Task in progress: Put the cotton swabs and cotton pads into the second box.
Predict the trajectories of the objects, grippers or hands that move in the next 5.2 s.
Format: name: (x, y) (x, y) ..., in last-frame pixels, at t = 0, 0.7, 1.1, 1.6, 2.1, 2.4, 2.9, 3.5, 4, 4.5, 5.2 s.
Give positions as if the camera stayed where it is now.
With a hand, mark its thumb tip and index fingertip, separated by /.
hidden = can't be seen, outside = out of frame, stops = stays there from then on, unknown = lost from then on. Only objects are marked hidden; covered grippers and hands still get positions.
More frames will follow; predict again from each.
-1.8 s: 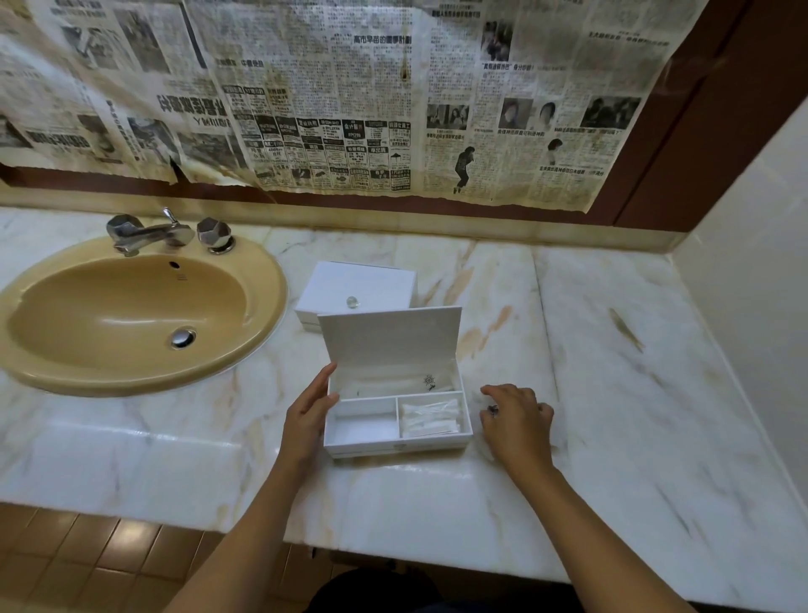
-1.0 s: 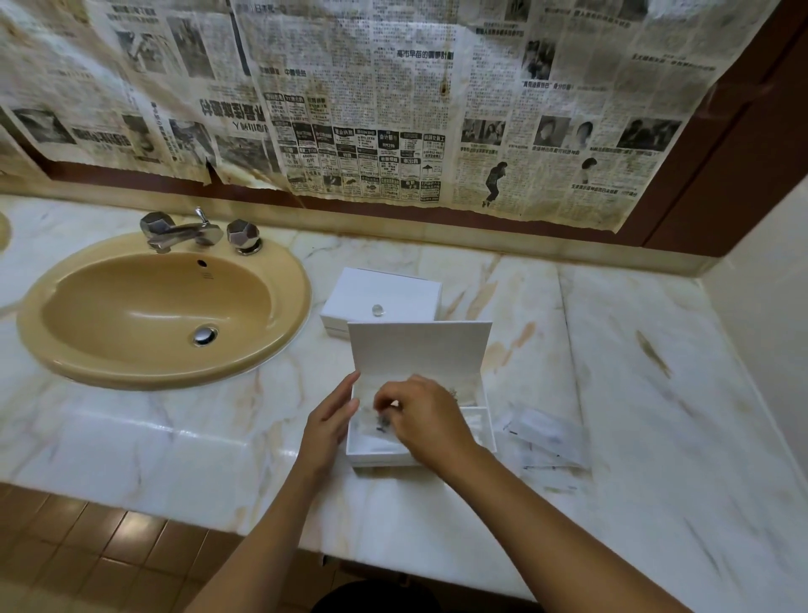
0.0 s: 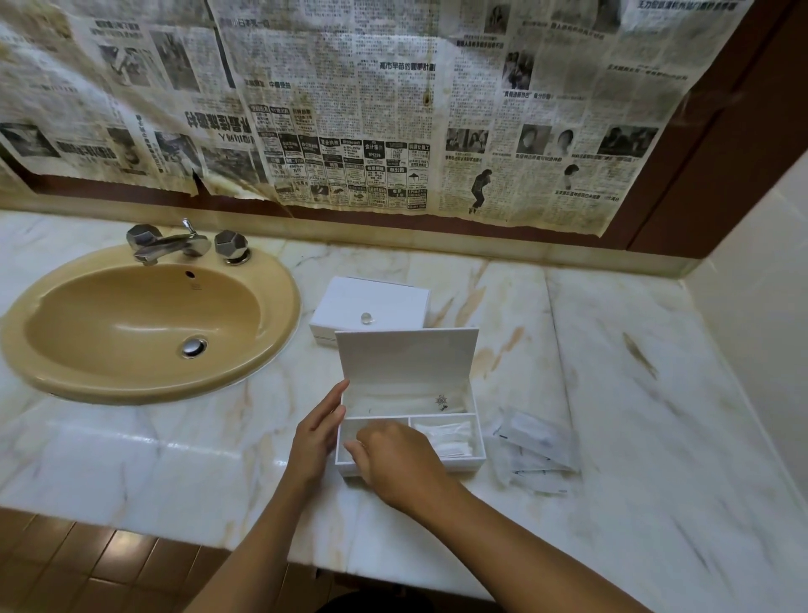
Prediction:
clear cotton pad packet: (535, 437) (516, 437) (509, 437) (490, 401) (357, 423) (351, 438) (352, 438) (356, 443) (355, 439) (373, 443) (373, 443)
clear cotton pad packet: hidden hidden hidden hidden (543, 453) (543, 453) (543, 453) (543, 453) (543, 453) (528, 448) (509, 440)
right hand: (350, 436)/(366, 450) (520, 421)/(510, 400) (530, 440)/(520, 429) (503, 371)/(497, 367) (368, 439)/(357, 437) (379, 447)/(362, 444) (353, 439)/(365, 433) (385, 450)/(378, 439) (356, 440)/(361, 448) (478, 395)/(464, 377) (525, 448)/(521, 441)

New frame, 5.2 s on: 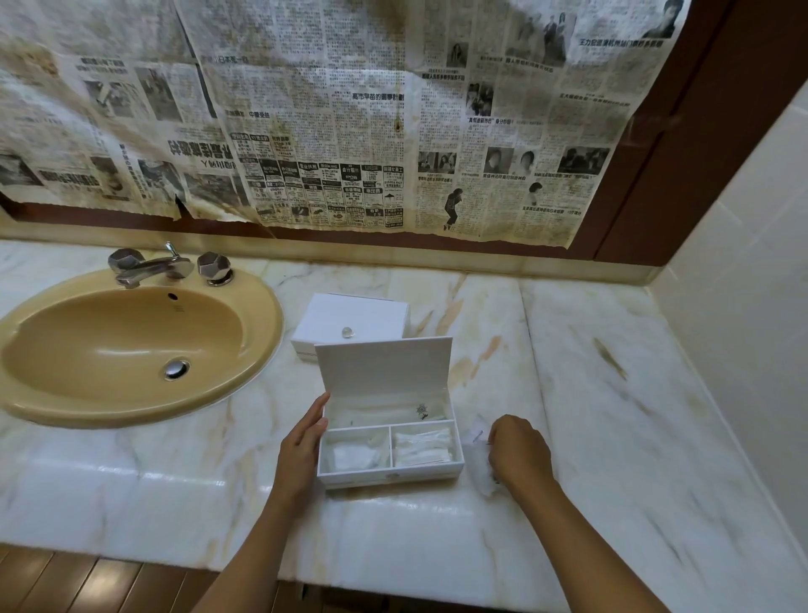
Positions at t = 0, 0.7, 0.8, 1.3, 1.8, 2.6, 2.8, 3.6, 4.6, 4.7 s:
clear cotton pad packet: (487, 445) (414, 386) (385, 401) (333, 447) (332, 450) (336, 451) (336, 451) (356, 455) stops
clear packet with pink strip: hidden (510, 468) (510, 468) (510, 468) (510, 468) (510, 468) (510, 468) (510, 468) (479, 417) (466, 412)
right hand: (503, 452)/(499, 446) (417, 371)/(419, 382) (386, 384)/(387, 393) (339, 430)/(341, 432) (356, 450)/(347, 438) (312, 468)/(346, 457) (312, 468)/(344, 457) (481, 419)/(475, 400) (494, 407)/(489, 419) (472, 393)/(469, 404)

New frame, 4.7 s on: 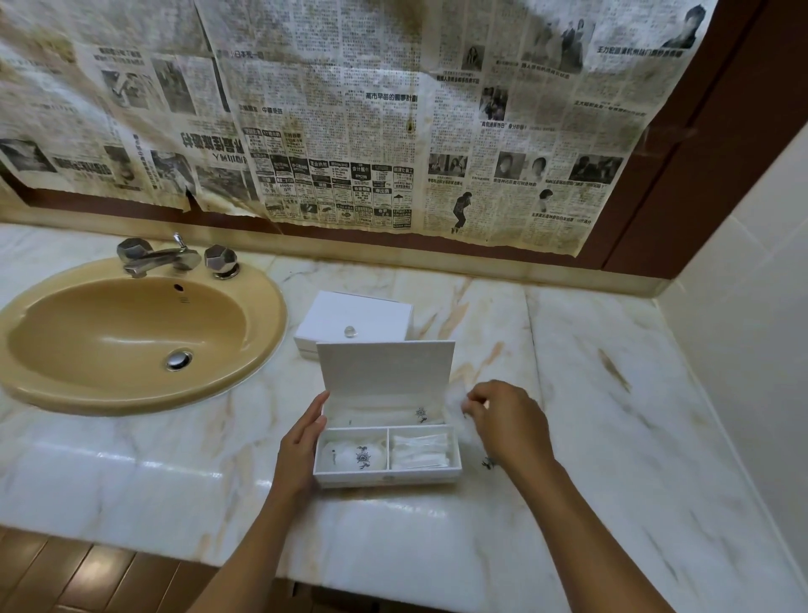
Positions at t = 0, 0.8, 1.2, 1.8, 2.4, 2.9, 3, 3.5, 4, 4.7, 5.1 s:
clear packet with pink strip: (466, 418) (334, 452) (332, 448) (356, 454) (356, 454) (356, 454) (356, 454) hidden hidden hidden hidden
clear cotton pad packet: (484, 456) (484, 456) (484, 456) (475, 446) (469, 439) (463, 398) (452, 385) (330, 441) (338, 443) (344, 447) (334, 447)
right hand: (473, 399)/(469, 410) (358, 445)/(351, 447) (301, 471)/(330, 460) (450, 380)/(444, 381) (472, 433)/(474, 432) (473, 381)/(469, 385) (460, 367)/(455, 372) (328, 422)/(329, 426) (318, 453)/(335, 457) (302, 469)/(337, 483) (321, 448)/(350, 456)

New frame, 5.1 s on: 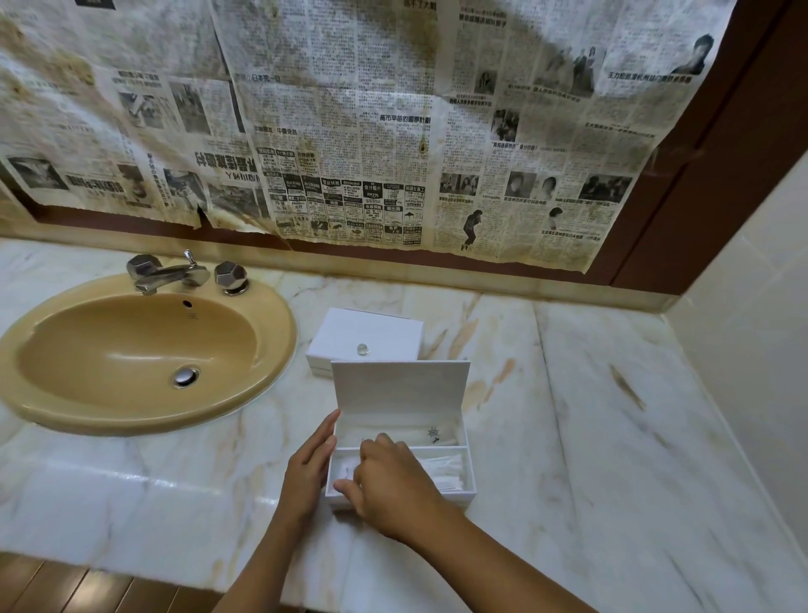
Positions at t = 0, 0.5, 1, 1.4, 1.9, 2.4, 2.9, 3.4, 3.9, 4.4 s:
white lidded box with clear knob: (400, 461) (400, 461) (401, 462) (401, 462) (401, 459) (400, 459) (404, 455) (488, 415) (502, 379) (504, 374)
clear cotton pad packet: (350, 469) (354, 472) (365, 475) (365, 475) hidden hidden hidden hidden hidden hidden
left hand: (333, 439)/(339, 413) (332, 439)/(341, 415) (334, 439)/(338, 413) (331, 431)/(339, 411) (330, 432)/(336, 413) (336, 437)/(335, 412) (343, 437)/(339, 413) (429, 393)/(425, 373) (451, 358)/(449, 341) (451, 356)/(447, 343)
right hand: (340, 470)/(367, 478) (328, 478)/(360, 479) (372, 385)/(371, 381) (397, 386)/(382, 387) (407, 478)/(391, 468) (414, 408)/(434, 374) (431, 413)/(468, 391) (512, 376)/(547, 361) (529, 345)/(562, 339) (531, 342)/(566, 336)

